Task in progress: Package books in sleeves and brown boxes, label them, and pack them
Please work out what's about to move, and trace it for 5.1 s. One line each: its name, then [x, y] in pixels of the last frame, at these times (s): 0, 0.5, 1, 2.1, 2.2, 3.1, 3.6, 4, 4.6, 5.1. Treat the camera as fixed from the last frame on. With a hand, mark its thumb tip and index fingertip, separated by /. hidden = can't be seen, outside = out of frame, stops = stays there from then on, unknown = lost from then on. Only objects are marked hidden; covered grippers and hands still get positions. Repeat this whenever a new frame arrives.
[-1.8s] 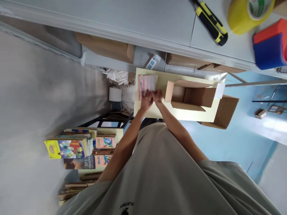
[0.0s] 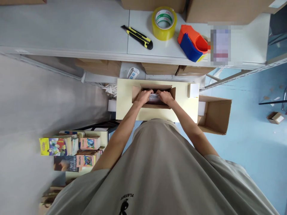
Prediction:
small brown cardboard box: [154, 96] [154, 96] [155, 101] [156, 101] [156, 101] [159, 102] [156, 100] stops
orange and blue tape dispenser: [193, 44] [193, 44] [193, 44] [193, 44] [193, 44] [193, 44] [190, 39] [170, 87] [153, 104] [146, 111]
left hand: [147, 96]/[153, 94] [148, 102]/[153, 97] [141, 104]/[138, 95] [143, 100]/[145, 99] [143, 100]/[145, 99] [145, 97]/[148, 97] [181, 58]/[182, 58] [167, 99]/[164, 97] [138, 100]/[148, 103] [132, 103]/[136, 106]
right hand: [160, 96]/[157, 94] [164, 101]/[160, 99] [171, 107]/[169, 101] [169, 105]/[168, 101] [169, 105]/[167, 101] [173, 97]/[173, 99] [185, 43]/[188, 38] [169, 95]/[170, 93] [149, 111]/[153, 107] [141, 117]/[152, 114]

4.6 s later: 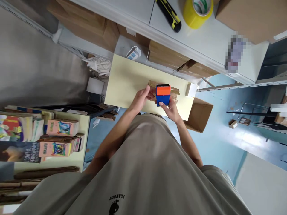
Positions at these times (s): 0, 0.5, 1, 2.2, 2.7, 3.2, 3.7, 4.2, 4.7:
orange and blue tape dispenser: [163, 95] [154, 101] [159, 99] [159, 90] [152, 89] [172, 94] [170, 96] [188, 99] [187, 102]
left hand: [151, 87]/[156, 93] [145, 89]/[143, 93] [145, 90]/[143, 92] [148, 93]/[145, 89] [155, 93]/[152, 88] [154, 96]/[153, 89] [154, 90]/[148, 89] [151, 88]/[148, 89] [151, 88]/[148, 90]
right hand: [159, 102]/[160, 98] [149, 107]/[157, 105] [153, 99]/[166, 104] [149, 90]/[162, 90] [141, 89]/[156, 88] [163, 94]/[175, 96] [164, 97]/[169, 94] [186, 100]/[190, 101] [184, 102]/[188, 102]

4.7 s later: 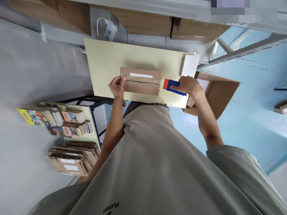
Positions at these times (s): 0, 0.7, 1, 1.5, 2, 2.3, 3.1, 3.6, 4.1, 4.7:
small brown cardboard box: [141, 81] [141, 81] [142, 82] [142, 82] [142, 81] [148, 80] [145, 77] [145, 73] [142, 76] [142, 75]
orange and blue tape dispenser: [175, 87] [170, 85] [175, 75] outside outside stops
left hand: [125, 74]/[124, 76] [124, 74]/[123, 76] [141, 63]/[139, 56] outside unknown
right hand: [169, 87]/[179, 86] [167, 88]/[171, 87] [173, 79]/[180, 81] outside [158, 71]/[170, 60] [153, 81]/[164, 77] [161, 83]/[162, 79] [160, 89]/[159, 86] [168, 91]/[165, 86] [186, 79]/[181, 76]

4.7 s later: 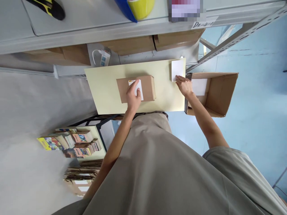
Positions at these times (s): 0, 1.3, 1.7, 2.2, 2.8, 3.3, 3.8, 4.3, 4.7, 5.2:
white label with yellow corner: [178, 70] [178, 58] [177, 54] [176, 55] [178, 53] [176, 53] [177, 52] [178, 52] [176, 53] [178, 46]
left hand: [139, 86]/[139, 80] [178, 78]/[178, 67] [180, 73]/[178, 64] [183, 74]/[177, 65] [186, 76]/[179, 65] [186, 77]/[179, 64] [185, 77]/[178, 63] [184, 75]/[179, 65] [193, 76]/[185, 62] [187, 79]/[184, 63]
right hand: [178, 82]/[172, 80] [178, 42]/[176, 45] [177, 39]/[177, 44] [179, 43]/[178, 47] [182, 39]/[182, 44] [173, 42]/[176, 47] unknown

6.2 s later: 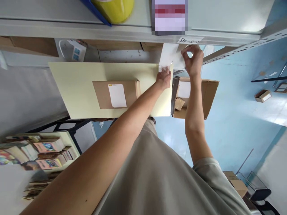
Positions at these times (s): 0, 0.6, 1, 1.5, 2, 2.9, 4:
white label with yellow corner: [172, 56] [165, 63] [176, 61] [148, 92] [119, 112] [26, 127] [14, 126]
left hand: [170, 86]/[170, 72] [171, 86]/[171, 72] [172, 86]/[172, 73] [139, 103]/[138, 100] [99, 120]/[103, 117] outside/[19, 127] outside/[7, 135]
right hand: [182, 51]/[181, 52] [164, 54]/[171, 57] [187, 51]/[188, 58] [162, 87]/[163, 91] [130, 108]/[138, 107] [27, 131]/[57, 121] [22, 120]/[47, 113]

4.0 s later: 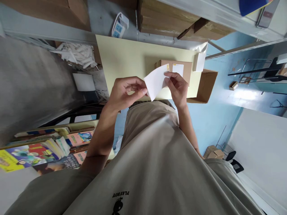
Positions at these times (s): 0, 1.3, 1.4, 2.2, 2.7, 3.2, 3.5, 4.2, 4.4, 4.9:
white label with yellow corner: [157, 81] [146, 76] [139, 76] [145, 79] [152, 90] [152, 87] [166, 83] [179, 78] [181, 79] [181, 82]
label backing paper: hidden hidden hidden [141, 89] [80, 62] hidden hidden hidden hidden hidden
left hand: [151, 90]/[146, 90] [150, 87]/[144, 90] [148, 88]/[144, 91] [139, 84]/[136, 86] [68, 59]/[76, 70] [109, 60]/[104, 50] [171, 91]/[164, 82] [188, 74]/[175, 75] [191, 72]/[178, 75] [182, 81]/[171, 74]
right hand: [164, 76]/[164, 76] [148, 88]/[145, 90] [145, 89]/[145, 93] [146, 91]/[150, 95] [155, 94]/[160, 98] [157, 90]/[159, 93] [167, 83]/[168, 88] [188, 79]/[185, 82] [187, 81]/[184, 83] [189, 80]/[187, 84]

